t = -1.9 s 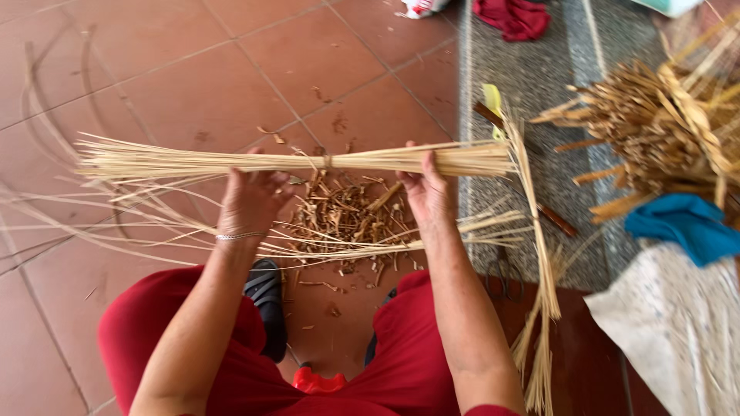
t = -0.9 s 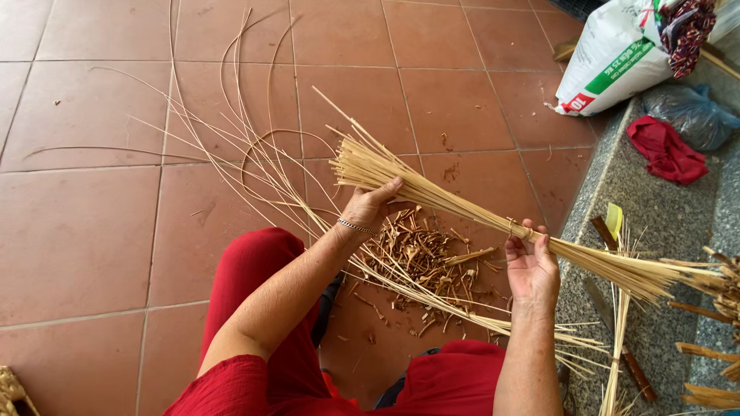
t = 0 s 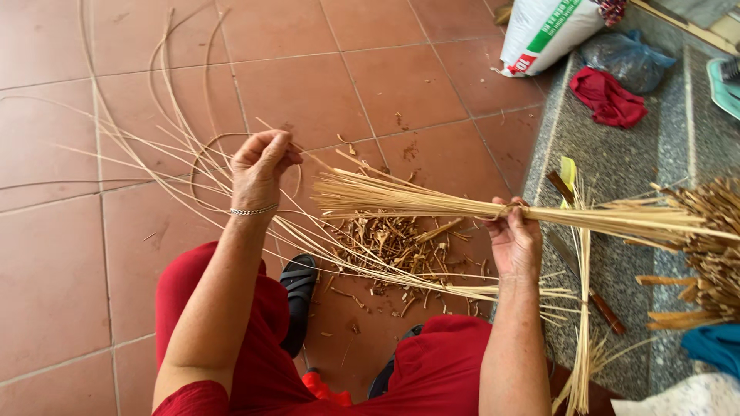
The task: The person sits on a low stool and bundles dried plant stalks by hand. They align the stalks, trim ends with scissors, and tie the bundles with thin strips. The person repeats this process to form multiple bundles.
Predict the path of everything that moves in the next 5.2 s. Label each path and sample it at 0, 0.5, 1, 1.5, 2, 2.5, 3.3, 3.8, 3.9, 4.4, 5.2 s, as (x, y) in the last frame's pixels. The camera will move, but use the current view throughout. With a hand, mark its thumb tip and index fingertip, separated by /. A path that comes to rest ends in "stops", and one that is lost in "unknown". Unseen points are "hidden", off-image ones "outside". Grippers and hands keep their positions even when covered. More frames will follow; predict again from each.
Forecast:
thick tied bundle of short straight stalks: (497, 210) (508, 209) (496, 206) (483, 210) (477, 210) (468, 214) (471, 217) (459, 219) (457, 220) stops
left hand: (279, 137)/(286, 135) (273, 139)/(277, 137) (287, 145)/(310, 146) (328, 158)/(343, 158) (355, 178)/(362, 175) (360, 181)/(366, 180) (366, 188)/(373, 190) (376, 196)/(381, 196) (366, 187)/(372, 187) (368, 190)/(376, 190) (357, 186)/(364, 188)
right hand: (514, 209)/(514, 202) (505, 209)/(511, 199) (513, 208)/(501, 195) (498, 208)/(494, 204) (475, 210)/(474, 205) (468, 213)/(469, 204) (456, 219)/(456, 210) (445, 221)/(445, 217) stops

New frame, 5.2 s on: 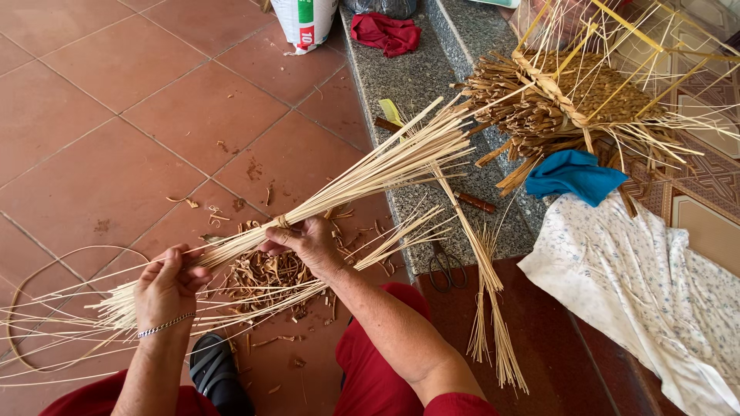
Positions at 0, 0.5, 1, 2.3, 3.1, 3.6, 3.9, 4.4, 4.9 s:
thick tied bundle of short straight stalks: (284, 220) (302, 208) (293, 202) (247, 237) (293, 119) (287, 150) (252, 141) (286, 203) (150, 225)
thin bundle of long curving pale strips: (237, 315) (237, 315) (237, 315) (237, 315) (237, 315) (237, 315) (245, 305) (253, 325) (225, 334)
left hand: (171, 252)/(182, 249) (139, 254)/(151, 251) (148, 242)/(157, 230) (201, 244)/(221, 234) (305, 123)/(291, 116) (306, 160)/(299, 165) (286, 140)/(289, 146) (328, 210)/(326, 210) (183, 227)/(179, 227)
right hand: (271, 232)/(270, 230) (288, 214)/(287, 214) (314, 194)/(310, 190) (278, 234)/(269, 224) (377, 209)/(376, 205) (367, 271)/(354, 230) (362, 243)/(339, 227) (343, 307)/(351, 303) (355, 318)/(356, 318)

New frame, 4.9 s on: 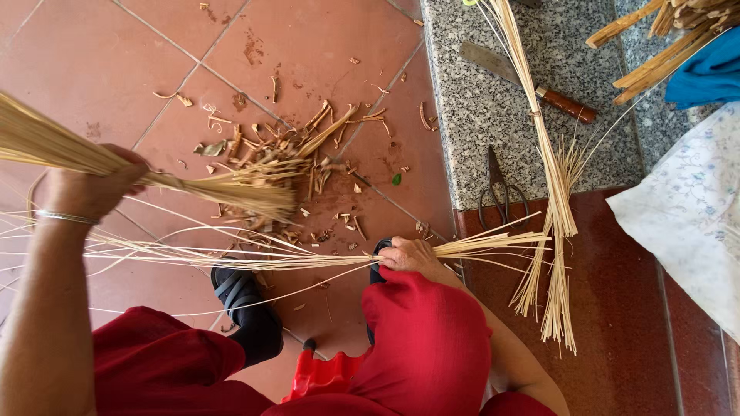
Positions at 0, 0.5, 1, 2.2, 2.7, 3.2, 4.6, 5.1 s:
thick tied bundle of short straight stalks: (104, 162) (259, 142) (97, 155) (217, 213) (185, 102) (152, 107) (343, 129) (343, 129)
thin bundle of long curving pale strips: (243, 260) (257, 258) (238, 254) (242, 261) (242, 213) (237, 196) (215, 228) (172, 245)
left hand: (150, 160)/(147, 160) (323, 126)/(326, 125) (146, 148)/(148, 150) (262, 215)/(261, 207) (244, 89)/(246, 85) (188, 97)/(188, 100) (338, 179)/(340, 190) (295, 222)/(293, 218)
right hand: (380, 261)/(381, 259) (377, 257)/(382, 253) (380, 253)/(383, 247) (388, 255)/(389, 250) (381, 210)/(383, 204) (383, 190)/(384, 185) (358, 197)/(351, 194) (340, 234)/(336, 213)

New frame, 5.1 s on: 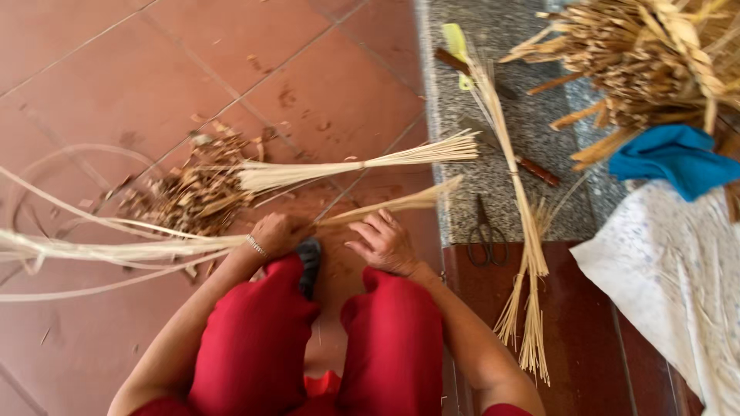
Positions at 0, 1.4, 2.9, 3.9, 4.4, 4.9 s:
thin bundle of long curving pale strips: (185, 246) (218, 209) (199, 247) (204, 242) (204, 244) (200, 251)
left hand: (314, 232)/(310, 230) (336, 195)/(344, 188) (341, 209)/(345, 207) stops
right hand: (355, 244)/(355, 224) (488, 158)/(505, 114) (409, 197)/(423, 188) (475, 187)/(485, 176) (433, 178)/(438, 179) (481, 194)/(489, 188)

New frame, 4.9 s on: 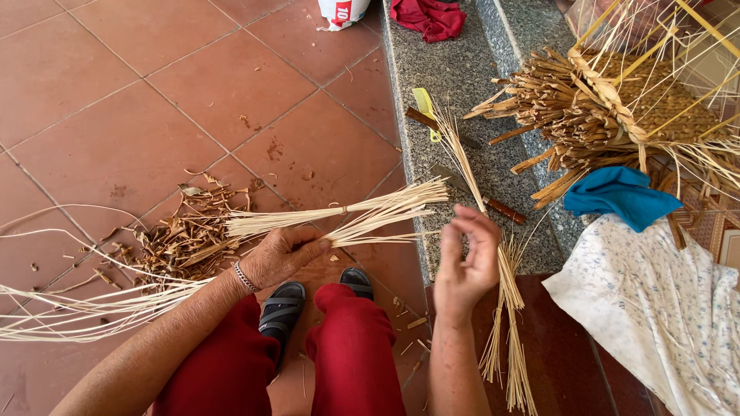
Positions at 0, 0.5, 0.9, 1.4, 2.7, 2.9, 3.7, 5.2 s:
thin bundle of long curving pale strips: (191, 289) (187, 292) (186, 295) (186, 295) (188, 296) (186, 295) (186, 271) (255, 235)
left hand: (326, 247)/(327, 246) (323, 247)/(326, 253) (323, 248)/(327, 257) (324, 250)/(330, 257) (323, 246)/(328, 253) (318, 234)/(321, 244) (291, 278)/(293, 263) (319, 233)/(317, 230)
right hand: (445, 225)/(451, 220) (392, 232)/(401, 223) (393, 228)/(400, 230) (425, 220)/(426, 218) (437, 231)/(439, 229) (425, 231)/(438, 210) (444, 234)/(432, 234) (403, 196)/(400, 203)

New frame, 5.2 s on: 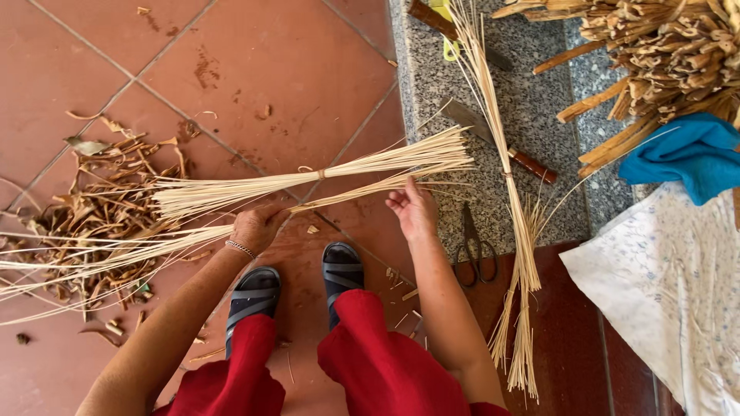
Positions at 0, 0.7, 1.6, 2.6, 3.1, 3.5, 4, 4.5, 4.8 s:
thick tied bundle of short straight stalks: (319, 174) (319, 174) (288, 168) (289, 345) (333, 248) (317, 268) (268, 317) (133, 346) outside
thin bundle of long curving pale strips: (197, 237) (168, 223) (93, 180) (260, 293) (309, 183) (294, 98) outside (362, 27) (269, 201)
left hand: (291, 212)/(287, 205) (290, 192)/(284, 189) (239, 234)/(240, 193) outside (359, 306)/(356, 278) (379, 300)/(328, 218) (364, 357)/(330, 295) (270, 290)/(229, 264) (192, 293)/(174, 263)
right hand: (406, 166)/(401, 174) (319, 205)/(329, 192) (323, 180)/(333, 173) (209, 381)/(223, 362) (254, 294)/(258, 260) (223, 334)/(240, 323) outside/(102, 401) outside (286, 348)/(282, 329)

